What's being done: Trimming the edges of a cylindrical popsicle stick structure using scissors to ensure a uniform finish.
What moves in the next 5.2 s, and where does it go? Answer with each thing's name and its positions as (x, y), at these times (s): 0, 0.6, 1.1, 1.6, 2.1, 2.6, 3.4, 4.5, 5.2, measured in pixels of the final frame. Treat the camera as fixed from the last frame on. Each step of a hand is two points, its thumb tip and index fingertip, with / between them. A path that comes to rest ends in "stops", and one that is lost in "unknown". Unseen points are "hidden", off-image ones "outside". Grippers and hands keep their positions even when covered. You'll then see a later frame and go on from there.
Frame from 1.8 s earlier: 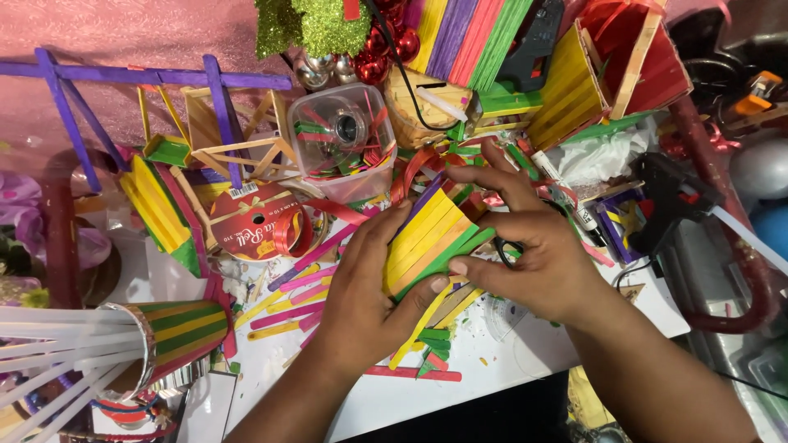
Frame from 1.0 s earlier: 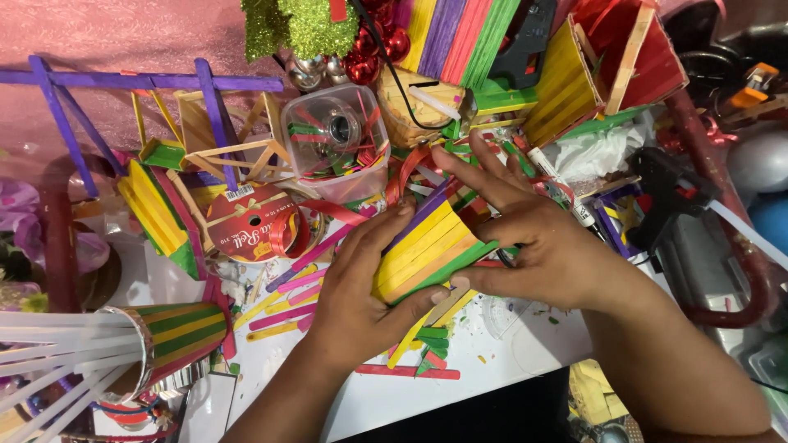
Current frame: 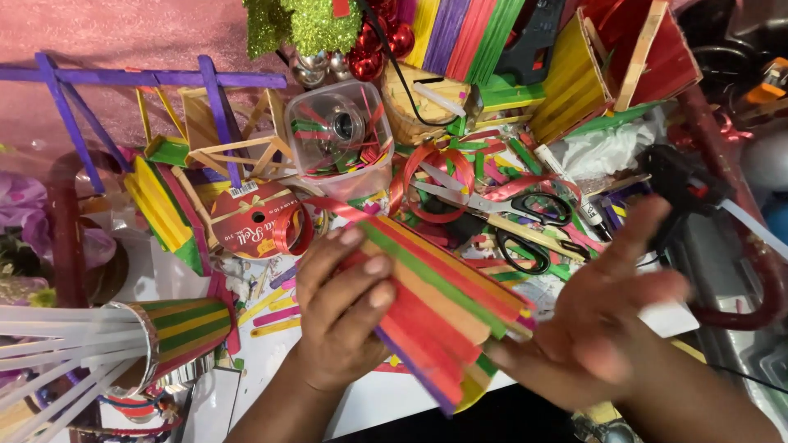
multicolored popsicle stick cylinder: (433, 308) (421, 289) (424, 286) (435, 291) (438, 292) (427, 269) (424, 233) (418, 224) (402, 219)
pale yellow utility knife: (532, 235) (532, 235) (532, 235) (532, 235) (532, 235) (532, 235) hidden (517, 228) (519, 231)
left hand: (405, 302)/(383, 287) (406, 277)/(387, 277) (405, 275)/(403, 284) (424, 272)/(424, 284) (402, 271)/(407, 271) (438, 287)/(370, 226) (423, 288)/(384, 196) (425, 276)/(400, 207) (397, 268)/(378, 197)
right hand: (491, 338)/(597, 355) (477, 315)/(446, 298) (474, 306)/(437, 283) (464, 303)/(440, 286) (473, 304)/(444, 284) (459, 287)/(446, 270) (466, 266)/(450, 260) (524, 246)/(527, 240) (520, 253)/(524, 211)

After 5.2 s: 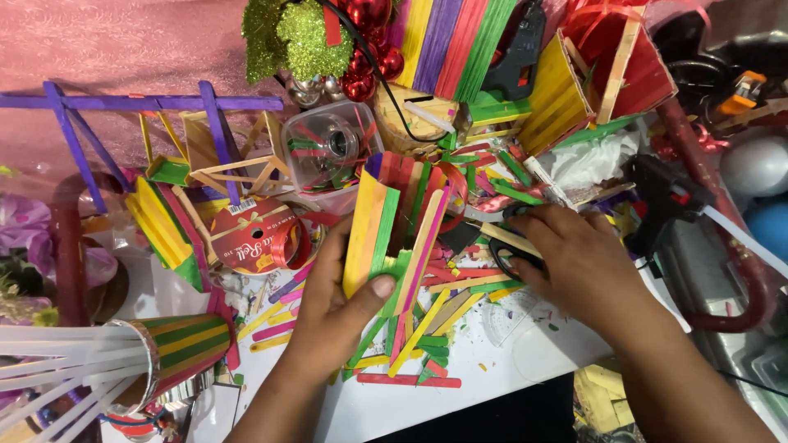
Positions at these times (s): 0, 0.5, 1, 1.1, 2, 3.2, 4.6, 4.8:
multicolored popsicle stick cylinder: (394, 231) (382, 229) (398, 266) (402, 298) (430, 315) (436, 328) (439, 356) (433, 354)
pale yellow utility knife: (510, 240) (508, 237) (540, 263) (536, 284) (485, 279) (480, 281) (481, 304) (489, 291)
left hand: (389, 278)/(371, 210) (390, 283)/(364, 212) (437, 320)/(346, 221) (398, 293)/(349, 247) (439, 373)/(401, 250) (428, 375)/(422, 259) (421, 417)/(431, 297) (406, 408)/(437, 297)
right hand: (512, 262)/(514, 221) (513, 249)/(520, 228) (539, 281)/(537, 268) (540, 298)/(525, 284) (497, 285)/(462, 246) (497, 285)/(463, 265) (495, 327)/(481, 285) (498, 314)/(483, 275)

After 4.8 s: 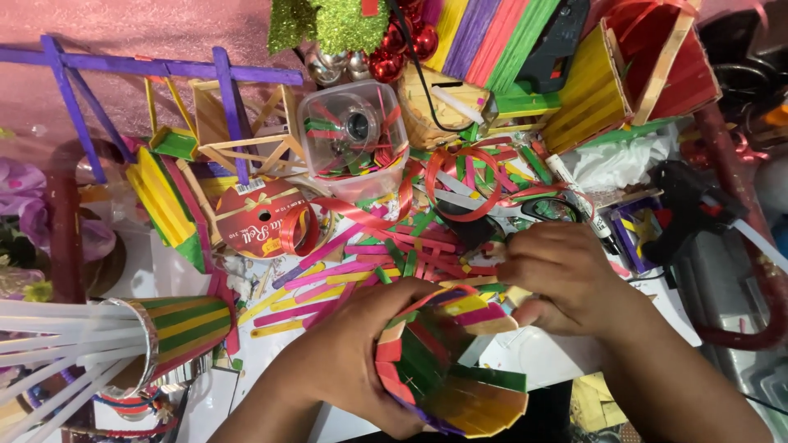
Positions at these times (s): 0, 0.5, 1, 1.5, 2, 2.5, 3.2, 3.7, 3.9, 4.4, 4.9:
multicolored popsicle stick cylinder: (449, 359) (373, 283) (422, 297) (448, 355) (439, 359) (325, 278) (353, 241) (363, 237) (363, 244) (361, 237) (411, 280)
black-handled scissors: (512, 218) (512, 218) (512, 218) (512, 218) (512, 218) (512, 218) (512, 218) (508, 221) (510, 226) (584, 241) (559, 286)
pale yellow utility knife: (515, 298) (503, 264) (494, 285) (501, 309) (511, 304) (481, 250) (517, 237) (516, 339) stops
left hand: (418, 414)/(456, 299) (377, 370)/(430, 274) (435, 379)/(458, 262) (431, 400)/(456, 290) (421, 412)/(447, 313) (377, 359)/(390, 244) (325, 298)/(370, 213) (330, 275)/(374, 197) (336, 291)/(407, 220) (358, 289)/(372, 200) (433, 331)/(366, 230)
right hand: (522, 323)/(503, 278) (513, 280)/(497, 257) (501, 294)/(493, 266) (515, 326)/(512, 287) (523, 330)/(517, 283) (499, 253)/(488, 241) (530, 266)/(509, 250) (531, 261)/(528, 217) (533, 257)/(522, 208) (626, 286)/(605, 223) (562, 353)/(543, 289)

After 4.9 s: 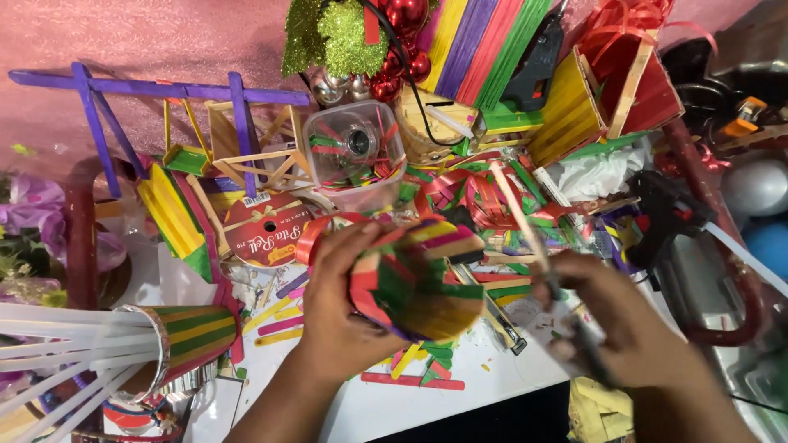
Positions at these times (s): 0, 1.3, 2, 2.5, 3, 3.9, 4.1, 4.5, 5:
multicolored popsicle stick cylinder: (412, 278) (433, 301) (431, 300) (433, 300) (435, 303) (433, 294) (431, 291) (428, 291) (437, 300)
black-handled scissors: (548, 281) (538, 289) (539, 290) (546, 293) (550, 295) (538, 293) stops
left hand: (433, 326)/(370, 231) (436, 317)/(395, 241) (430, 295)/(384, 247) (425, 292)/(387, 249) (425, 291)/(391, 252) (429, 293)/(381, 248) (427, 289)/(377, 246) (421, 283)/(377, 246) (430, 294)/(389, 249)
right hand: (554, 344)/(534, 285) (566, 331)/(532, 272) (575, 331)/(544, 275) (581, 334)/(547, 274) (581, 337)/(547, 276) (569, 335)/(539, 282) (551, 343)/(529, 286) (555, 338)/(536, 288) (566, 333)/(532, 289)

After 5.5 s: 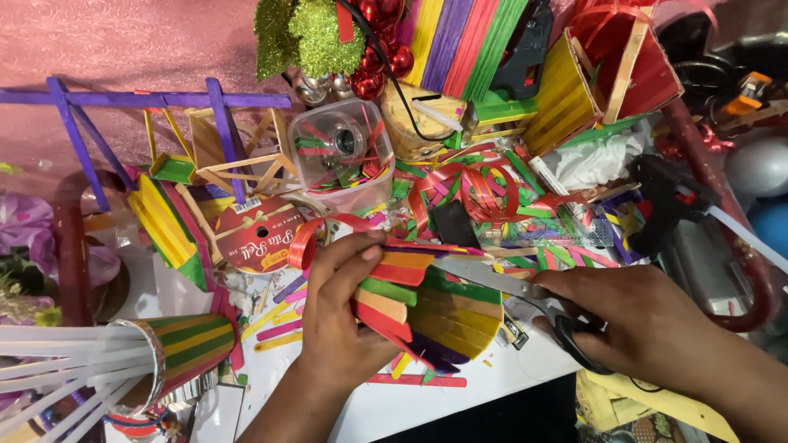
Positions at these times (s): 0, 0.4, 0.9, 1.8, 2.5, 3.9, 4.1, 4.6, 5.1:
multicolored popsicle stick cylinder: (427, 304) (427, 309) (438, 318) (447, 316) (449, 320) (442, 312) (454, 327) (450, 326) (441, 318)
black-handled scissors: (529, 293) (526, 296) (521, 297) (516, 298) (514, 299) (520, 311) (519, 311) (526, 310) (520, 311)
left hand: (427, 302)/(371, 252) (429, 308)/(372, 254) (447, 326)/(388, 261) (457, 333)/(396, 262) (462, 370)/(413, 259) (449, 372)/(419, 257) (453, 366)/(426, 261) (454, 372)/(431, 264) (457, 384)/(435, 264)
right hand: (560, 329)/(530, 283) (553, 324)/(527, 284) (530, 329)/(523, 285) (531, 328)/(513, 287) (563, 332)/(520, 287) (529, 347)/(525, 293) (529, 349)/(522, 297) (531, 333)/(524, 304) (525, 348)/(521, 300)

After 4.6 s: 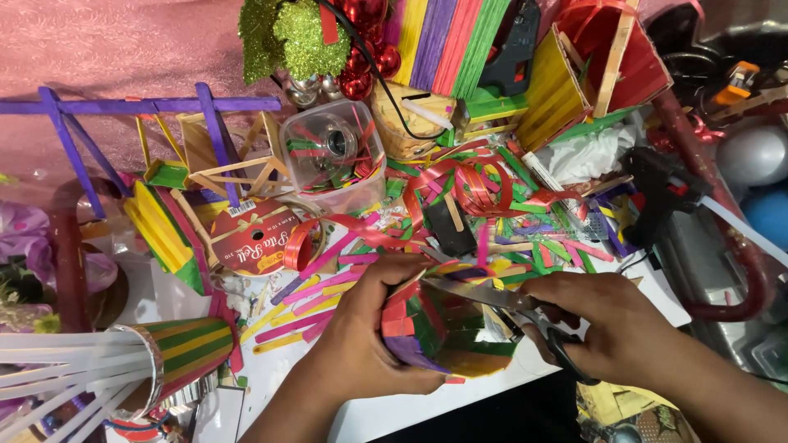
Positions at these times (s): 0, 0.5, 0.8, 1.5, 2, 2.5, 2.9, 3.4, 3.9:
multicolored popsicle stick cylinder: (443, 322) (433, 315) (436, 328) (438, 327) (433, 330) (440, 309) (436, 324) (427, 315) (433, 320)
black-handled scissors: (520, 305) (514, 306) (513, 308) (514, 314) (520, 317) (517, 316) (521, 319) stops
left hand: (448, 368)/(422, 262) (450, 380)/(425, 262) (436, 384)/(436, 270) (444, 389)/(445, 283) (440, 396)/(448, 265) (425, 367)/(432, 267) (443, 399)/(437, 274) (412, 393)/(436, 265) (423, 386)/(463, 290)
right hand: (525, 328)/(518, 300) (520, 343)/(515, 296) (517, 337)/(511, 301) (516, 349)/(511, 309) (534, 343)/(521, 301) (517, 353)/(509, 314) (519, 348)/(511, 311) (530, 356)/(518, 321) (530, 346)/(519, 320)

